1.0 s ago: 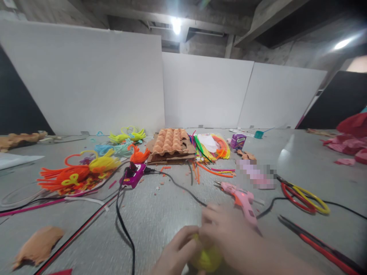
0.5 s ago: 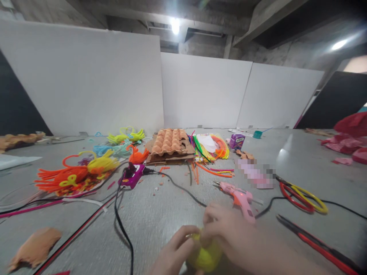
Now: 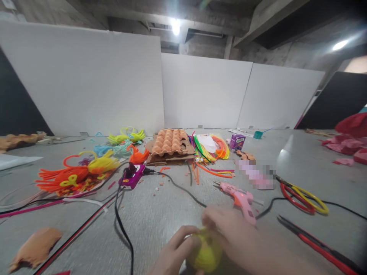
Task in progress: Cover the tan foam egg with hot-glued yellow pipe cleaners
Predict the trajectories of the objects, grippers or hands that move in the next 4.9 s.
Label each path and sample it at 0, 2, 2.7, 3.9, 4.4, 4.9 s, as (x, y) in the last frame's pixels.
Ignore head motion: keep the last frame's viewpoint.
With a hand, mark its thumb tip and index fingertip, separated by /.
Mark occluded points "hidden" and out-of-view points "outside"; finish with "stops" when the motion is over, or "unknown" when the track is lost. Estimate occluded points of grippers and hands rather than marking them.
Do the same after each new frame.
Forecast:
egg wrapped in yellow pipe cleaners: (205, 252) (206, 256) (206, 252) (200, 242) (195, 233) (192, 230)
pink hot glue gun: (239, 198) (239, 198) (239, 198) (239, 198) (238, 197) (254, 192)
left hand: (196, 267)/(206, 248) (198, 267)/(213, 251) (195, 267)/(207, 251) (188, 263)/(198, 239) (186, 249)/(191, 228) (184, 247)/(188, 227)
right hand: (200, 237)/(199, 231) (193, 257)/(187, 242) (210, 235)/(209, 247) (236, 191)/(246, 203) (236, 199)/(245, 207) (251, 201)/(252, 206)

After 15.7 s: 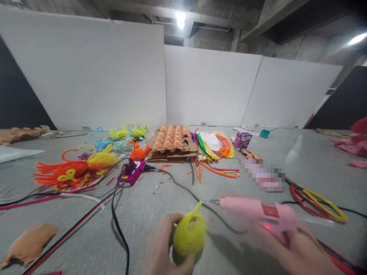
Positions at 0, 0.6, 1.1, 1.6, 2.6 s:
egg wrapped in yellow pipe cleaners: (190, 235) (190, 235) (196, 243) (215, 271) (211, 268)
left hand: (184, 252)/(186, 224) (183, 251)/(183, 222) (186, 260)/(193, 236) outside outside/(210, 267)

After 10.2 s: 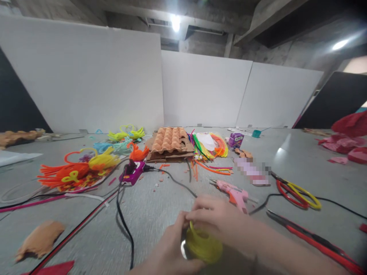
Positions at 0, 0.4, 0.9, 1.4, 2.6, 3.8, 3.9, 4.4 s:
egg wrapped in yellow pipe cleaners: (204, 242) (206, 245) (207, 244) (208, 243) (207, 244) (194, 225) stops
pink hot glue gun: (235, 195) (235, 195) (235, 195) (235, 195) (235, 195) (249, 178) (256, 182) (248, 218)
left hand: (199, 261)/(197, 226) (197, 262)/(197, 230) (201, 263)/(214, 242) (199, 262)/(211, 243) (197, 259)/(212, 239) (190, 238)/(191, 215) stops
right hand: (193, 222)/(186, 225) (199, 227)/(191, 233) (212, 234)/(205, 239) (220, 236)/(208, 242) (215, 231)/(209, 235) (245, 187)/(247, 189) (246, 187)/(246, 190) (239, 231)/(234, 230)

